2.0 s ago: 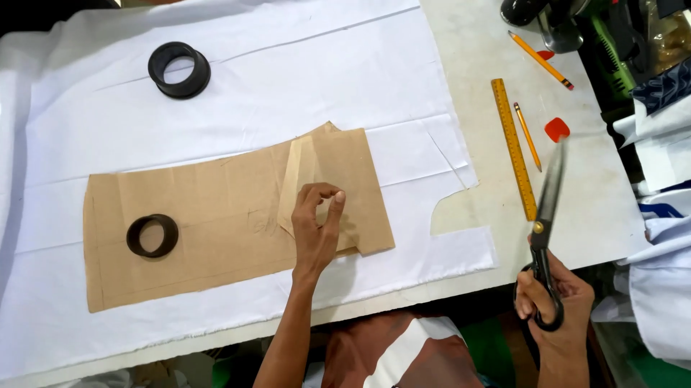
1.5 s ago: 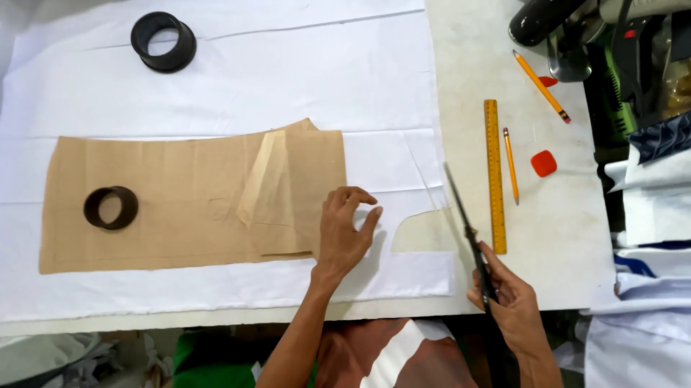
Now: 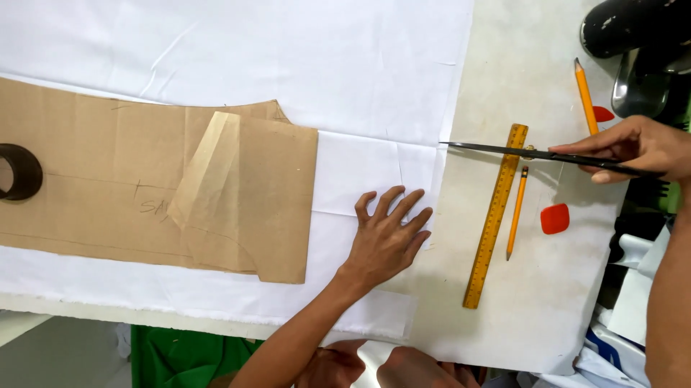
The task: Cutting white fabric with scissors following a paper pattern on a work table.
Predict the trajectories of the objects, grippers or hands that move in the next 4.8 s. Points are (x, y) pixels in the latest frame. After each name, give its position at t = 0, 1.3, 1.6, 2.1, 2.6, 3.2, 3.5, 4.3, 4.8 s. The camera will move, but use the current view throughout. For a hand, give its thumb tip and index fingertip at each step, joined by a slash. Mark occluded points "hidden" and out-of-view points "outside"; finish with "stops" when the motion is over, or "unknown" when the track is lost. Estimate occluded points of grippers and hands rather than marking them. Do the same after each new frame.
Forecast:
black tailor's scissors: (545, 155) (532, 157) (528, 156) (525, 156) (518, 157) (510, 156) (508, 156) (505, 158) (519, 163)
small white fabric scrap: hidden hidden hidden hidden hidden hidden hidden (424, 181) (457, 307)
left hand: (425, 226)/(425, 214) (419, 224)/(420, 216) (418, 223)/(420, 217) (419, 223)/(419, 216) (420, 224)/(420, 217) (420, 225)/(420, 218) (422, 225)/(421, 217) (421, 225)/(421, 219) (445, 301)/(449, 304)
right hand: (589, 183)/(555, 152) (589, 182)/(550, 153) (582, 179)/(541, 152) (582, 179)/(537, 152) (568, 184)/(531, 157) (560, 182)/(522, 153) (559, 184)/(521, 154) (555, 185)/(517, 156) (565, 192)/(535, 160)

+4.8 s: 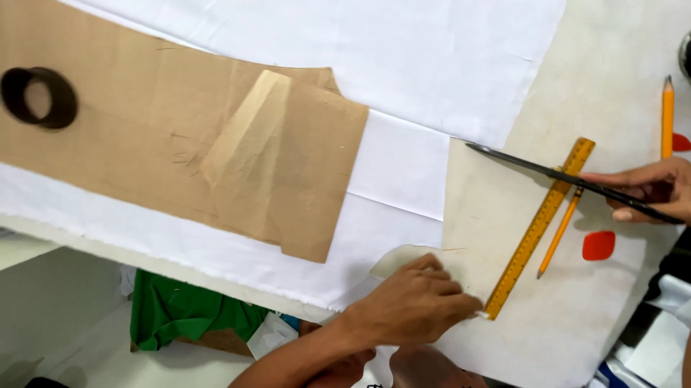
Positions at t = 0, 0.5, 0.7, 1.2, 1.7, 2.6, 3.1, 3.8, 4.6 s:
black tailor's scissors: (567, 179) (566, 172) (572, 173) (569, 179) (564, 181) (566, 182) (563, 176) (560, 165) (555, 163)
brown paper pattern: (184, 131) (184, 131) (184, 131) (166, 126) (158, 128) (148, 147) (204, 149) stops
small white fabric scrap: (480, 315) (262, 301) (197, 297) (197, 297) (197, 297) (197, 297) hidden hidden hidden
left hand: (472, 307)/(474, 310) (241, 231)/(229, 215) (221, 147)/(190, 127) (233, 135)/(230, 129) (65, 157)/(58, 149) (339, 169)/(333, 140) (345, 171)/(335, 139) stops
right hand: (610, 218)/(585, 178) (605, 210)/(583, 174) (607, 215)/(586, 172) (603, 219)/(581, 177) (598, 220)/(578, 175) (604, 218)/(580, 179) (611, 206)/(571, 174) (610, 195)/(575, 162) (604, 194)/(566, 158)

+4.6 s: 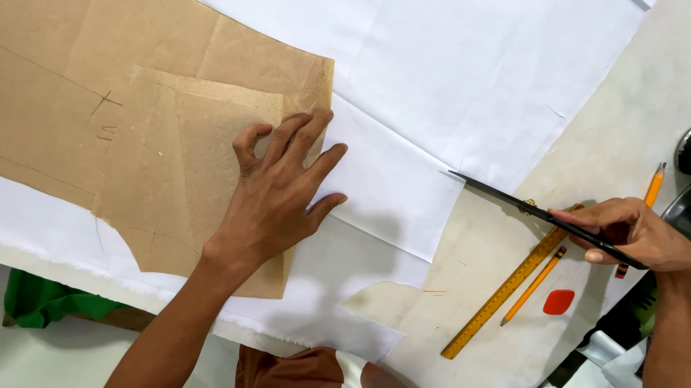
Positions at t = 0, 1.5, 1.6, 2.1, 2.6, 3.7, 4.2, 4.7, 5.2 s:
black tailor's scissors: (540, 214) (511, 205) (508, 206) (504, 202) (499, 199) (483, 192) (474, 193) (465, 203) (459, 207)
left hand: (336, 195)/(334, 158) (337, 192)/(333, 157) (337, 191)/(332, 159) (337, 191)/(333, 157) (336, 192)/(333, 157) (337, 193)/(332, 157) (335, 193)/(331, 159) (316, 148)/(315, 157) (328, 164)/(314, 154)
right hand: (579, 257)/(551, 212) (552, 251)/(526, 207) (550, 252)/(523, 206) (544, 248)/(519, 205) (541, 248)/(516, 200) (529, 244)/(505, 195) (517, 245)/(495, 196) (500, 258)/(485, 208) (495, 263)/(481, 212)

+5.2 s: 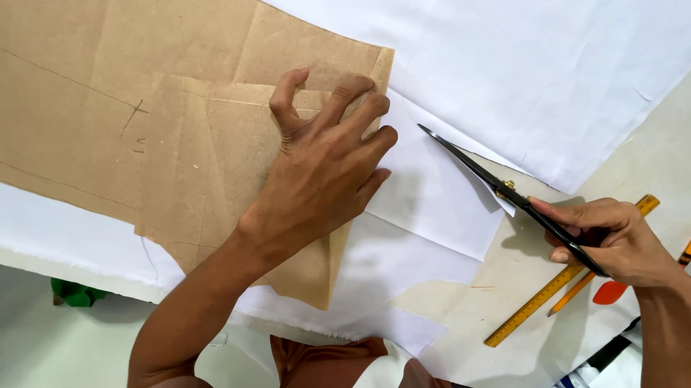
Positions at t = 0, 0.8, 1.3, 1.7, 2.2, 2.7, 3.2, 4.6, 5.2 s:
black tailor's scissors: (511, 195) (497, 205) (487, 208) (470, 212) (457, 218) (450, 220) (434, 221) (395, 217) (392, 208)
brown paper pattern: (184, 136) (177, 123) (170, 118) (160, 113) (146, 103) (122, 90) (108, 76) (79, 60) (75, 49)
left hand: (377, 162)/(367, 156) (375, 153)/(366, 155) (374, 156)/(368, 155) (376, 156)/(368, 153) (374, 156)/(367, 150) (374, 162)/(367, 149) (375, 175)/(371, 145) (365, 195)/(365, 142) (368, 189)/(367, 140)
right hand: (551, 257)/(536, 201) (528, 270)/(523, 214) (513, 275)/(512, 219) (487, 283)/(494, 227) (468, 291)/(478, 235) (457, 288)/(469, 235) (434, 292)/(450, 238) (377, 293)/(405, 243) (372, 283)/(399, 235)

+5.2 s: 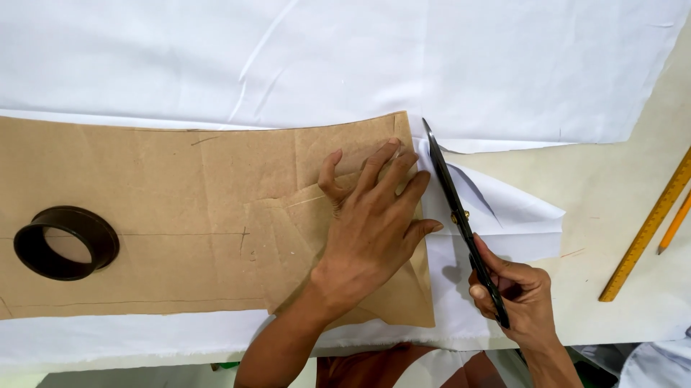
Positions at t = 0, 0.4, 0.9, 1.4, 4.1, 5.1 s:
black tailor's scissors: (461, 219) (456, 218) (446, 217) (442, 217) hidden hidden
brown paper pattern: (214, 224) (213, 226) (215, 223) (214, 222) (198, 189) (345, 258)
left hand: (437, 222)/(421, 187) (436, 220)/(420, 186) (437, 216)/(424, 185) (436, 213)/(427, 182) (248, 223)/(240, 218) (617, 262)/(607, 236)
right hand: (471, 290)/(477, 239) (466, 290)/(471, 239) (452, 289)/(458, 239) (447, 288)/(452, 238) unknown

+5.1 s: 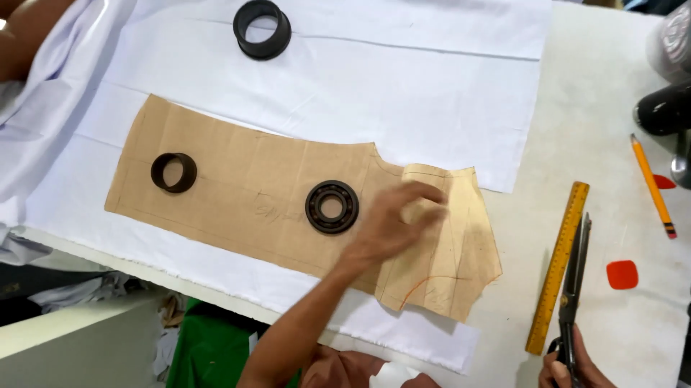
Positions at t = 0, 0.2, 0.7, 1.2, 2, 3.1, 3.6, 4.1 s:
black tailor's scissors: hidden (561, 291) (459, 227) (464, 230) (567, 287) (401, 223) (402, 234) (392, 218)
brown paper pattern: (302, 210) (290, 204) (290, 204) (290, 204) (275, 193) (241, 190) stops
left hand: (441, 212)/(442, 203) (365, 183)/(366, 174) (374, 177)/(371, 158) (371, 168)/(366, 161) (434, 185)/(452, 168) (278, 187)/(277, 176) (279, 190)/(278, 179) (274, 191)/(273, 180)

